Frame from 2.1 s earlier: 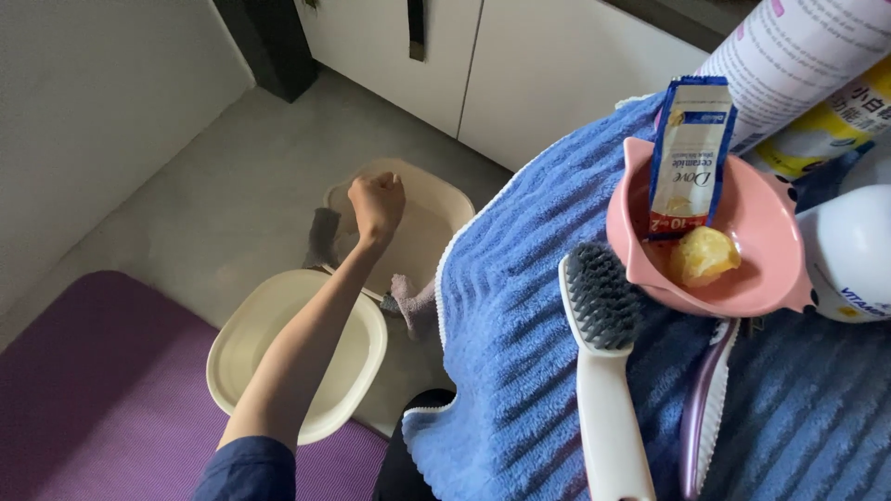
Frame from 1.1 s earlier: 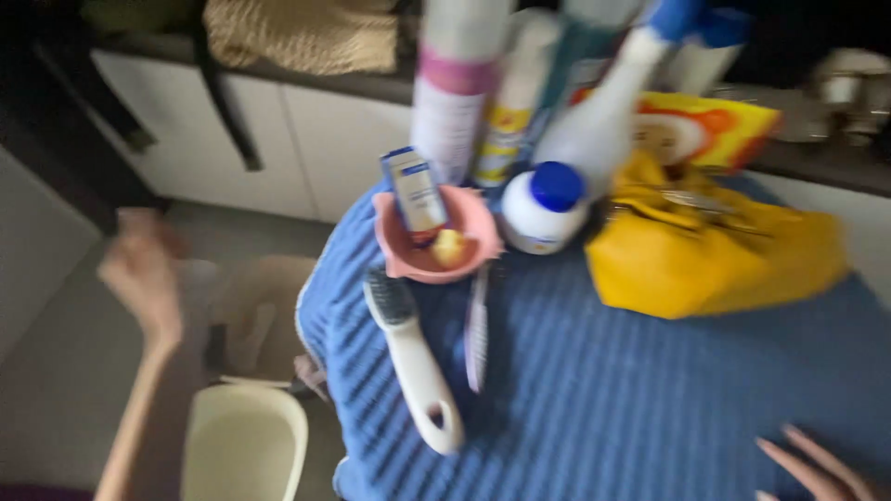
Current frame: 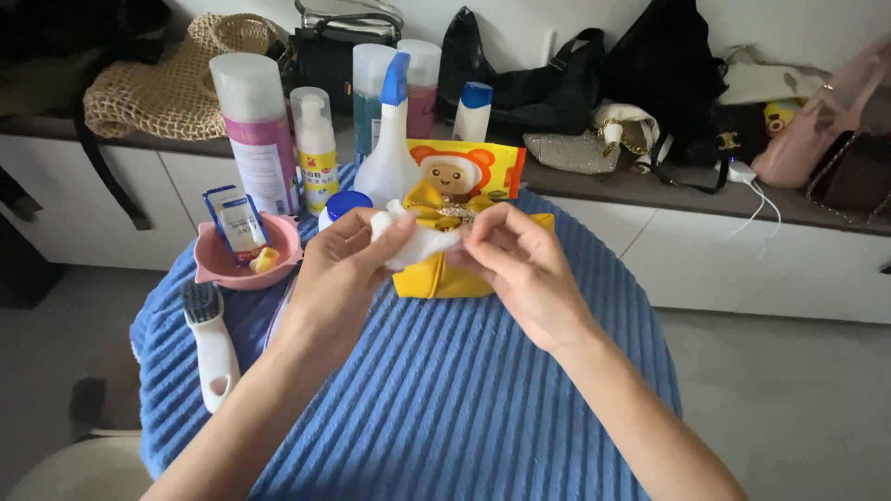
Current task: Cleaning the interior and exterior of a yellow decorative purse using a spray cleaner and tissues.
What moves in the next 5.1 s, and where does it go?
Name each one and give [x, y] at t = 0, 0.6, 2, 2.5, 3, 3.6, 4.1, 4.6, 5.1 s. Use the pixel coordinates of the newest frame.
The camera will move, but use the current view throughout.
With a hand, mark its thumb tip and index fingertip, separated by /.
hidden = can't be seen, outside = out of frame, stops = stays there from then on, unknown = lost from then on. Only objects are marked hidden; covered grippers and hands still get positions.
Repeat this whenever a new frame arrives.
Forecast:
white tissue: [415, 239] [424, 272] [350, 253] [351, 249] [349, 230] [353, 222] [338, 219] [341, 220] [352, 228]
spray bottle with blue trigger: [388, 160] [388, 160] [390, 171] [426, 61] [491, 323] [487, 322] stops
left hand: [406, 221]/[398, 231] [442, 280]/[431, 253] [345, 208]/[345, 218] [338, 213]/[344, 217] [327, 207]/[330, 202] [315, 199]/[367, 195] [295, 189]/[338, 186] [297, 183]/[344, 185] [308, 190]/[356, 189]
right hand: [467, 246]/[475, 242] [459, 238]/[457, 244] [362, 122]/[386, 129] outside [430, 239]/[422, 252] [415, 237]/[406, 242] [376, 253]/[385, 262] [392, 246]/[399, 260] [386, 250]/[403, 276]

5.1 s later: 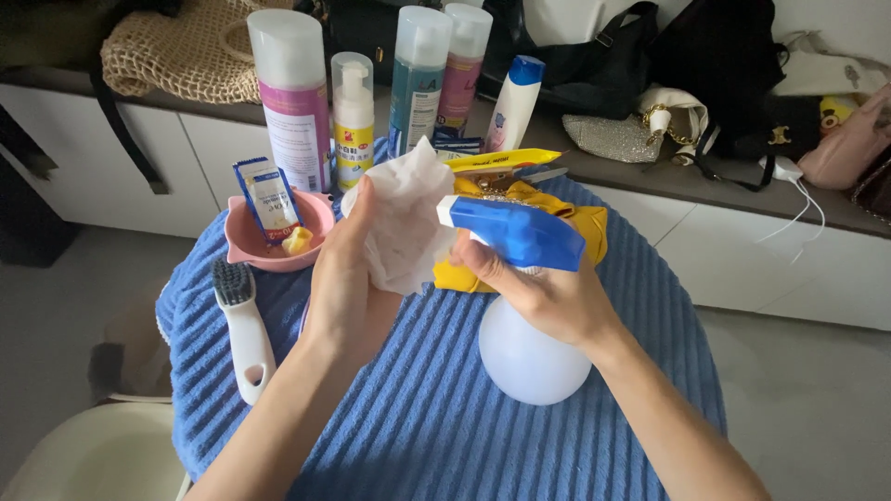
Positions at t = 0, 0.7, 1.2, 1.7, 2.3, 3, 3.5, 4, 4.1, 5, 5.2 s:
white tissue: [406, 217] [410, 224] [414, 229] [400, 216] [354, 194] [477, 321] [498, 383] [500, 380] [501, 380] [500, 363] [501, 362]
spray bottle with blue trigger: [535, 328] [537, 332] [538, 334] [540, 336] [533, 346] [567, 120] [454, 108] [421, 143] [419, 144] [412, 144] [411, 145]
left hand: [367, 174]/[409, 173] [380, 176]/[417, 174] [392, 178]/[423, 183] [338, 168]/[399, 160] [264, 151]/[339, 127] [509, 305]/[456, 326] [523, 354]/[471, 366] [525, 355]/[471, 366] [526, 353]/[474, 364] [522, 337]/[468, 353] [524, 340]/[472, 352]
right hand: [454, 248]/[467, 276] [460, 246]/[469, 264] [464, 246]/[475, 260] [473, 242]/[476, 268] [456, 271]/[456, 277] outside/[706, 3] outside/[553, 25] [436, 44]/[488, 41] [427, 55]/[479, 44] [397, 86]/[422, 53] [402, 84]/[439, 52]

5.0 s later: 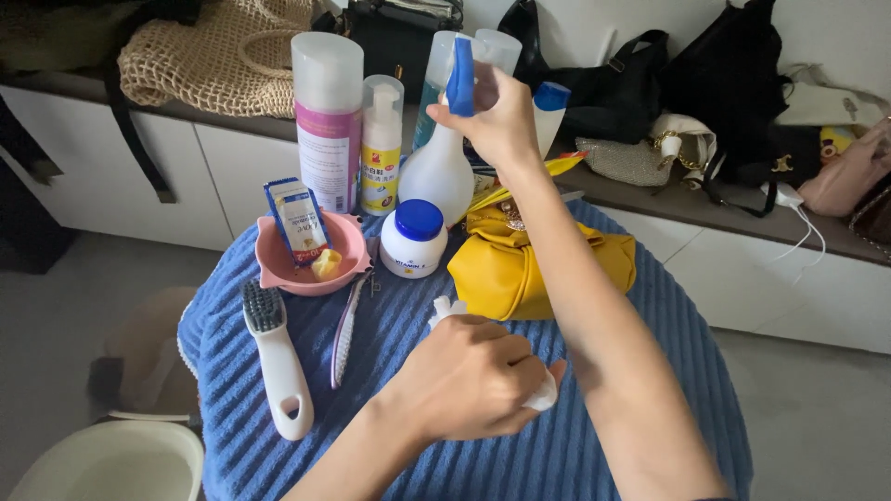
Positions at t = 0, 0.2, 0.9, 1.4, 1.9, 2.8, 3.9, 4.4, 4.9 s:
white tissue: [540, 392] [540, 391] [537, 397] [533, 404] [534, 404] [526, 355] [547, 327] [527, 325] outside
yellow wet wipes pack: [546, 171] [546, 171] [513, 185] [549, 176] [531, 174] [546, 194] stops
left hand: [563, 367]/[506, 381] [564, 369]/[508, 380] [563, 380]/[508, 391] [562, 385]/[509, 397] [560, 379]/[507, 397] [528, 295]/[562, 282] [579, 357]/[539, 327] [496, 320]/[559, 274] outside
right hand: [429, 107]/[453, 75] [434, 105]/[468, 75] [554, 161]/[537, 156] [580, 152]/[570, 156] [557, 155]/[555, 161] [545, 327]/[541, 304] [565, 334]/[562, 287] [557, 298]/[532, 273] [50, 330]/outside

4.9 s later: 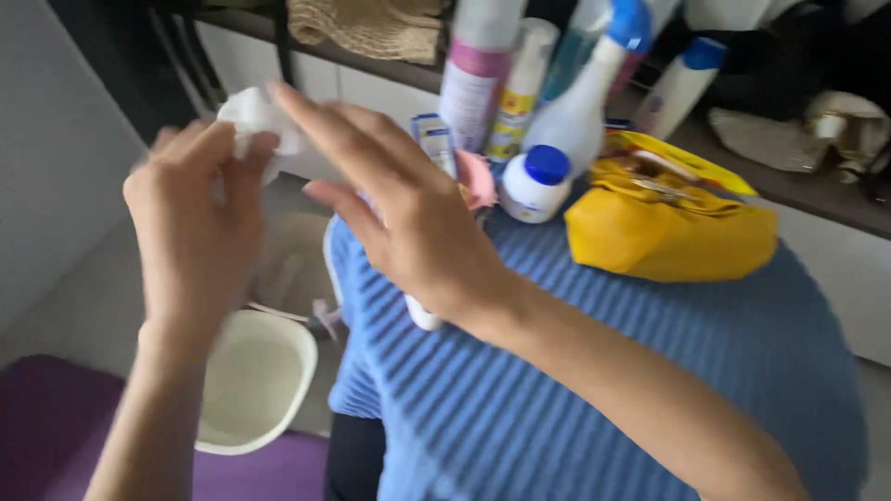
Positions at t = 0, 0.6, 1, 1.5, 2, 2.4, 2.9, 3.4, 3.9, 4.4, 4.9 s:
white tissue: [260, 122] [174, 137] [217, 174] [254, 141] [265, 136] [273, 133] [248, 125] [214, 132] [242, 128] [264, 125] [283, 122]
left hand: [257, 145]/[248, 186] [188, 150]/[210, 158] [217, 184]/[224, 202] [226, 147]/[235, 147] [282, 154]/[284, 162] [269, 144]/[275, 149] [236, 151]/[251, 150] [219, 129]/[211, 151] [215, 152]/[213, 153] [253, 143]/[269, 157] [276, 144]/[298, 142]
right hand: [312, 184]/[288, 99] [235, 144]/[138, 106] [209, 153]/[216, 145] [265, 136]/[261, 155] [313, 162]/[316, 171] [280, 126]/[304, 127] [245, 96]/[225, 75] [223, 120]/[185, 99] [247, 112]/[252, 125] [303, 142]/[287, 156] [290, 109]/[296, 116]

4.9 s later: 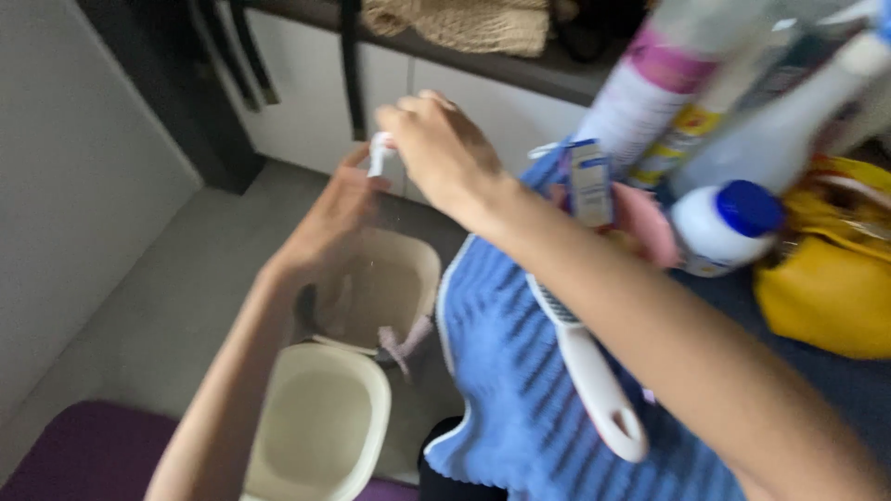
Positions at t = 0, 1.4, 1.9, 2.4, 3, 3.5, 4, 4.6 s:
white tissue: [379, 153] outside outside outside outside outside outside outside
left hand: [371, 183]/[389, 173] outside outside outside outside outside outside outside
right hand: [391, 139]/[398, 147] outside outside outside outside outside outside outside

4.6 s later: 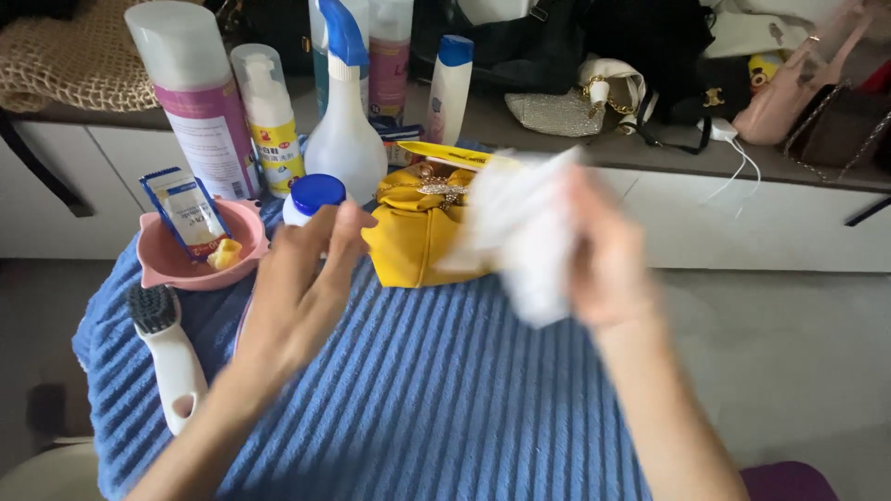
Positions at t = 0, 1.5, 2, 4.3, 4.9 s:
white tissue: [522, 234] [587, 259] [626, 276] [646, 272] [637, 331]
yellow purse with bow: [432, 227] [495, 251] [505, 398] [505, 398] [523, 414]
left hand: [357, 203]/[384, 234] [436, 243]/[432, 246] [434, 454]/[409, 442] [317, 417]/[336, 433] [447, 403]/[421, 363]
right hand: [552, 169]/[537, 165] [543, 202]/[546, 202] [582, 250]/[591, 243] [624, 197]/[600, 245] [577, 316]/[576, 320]

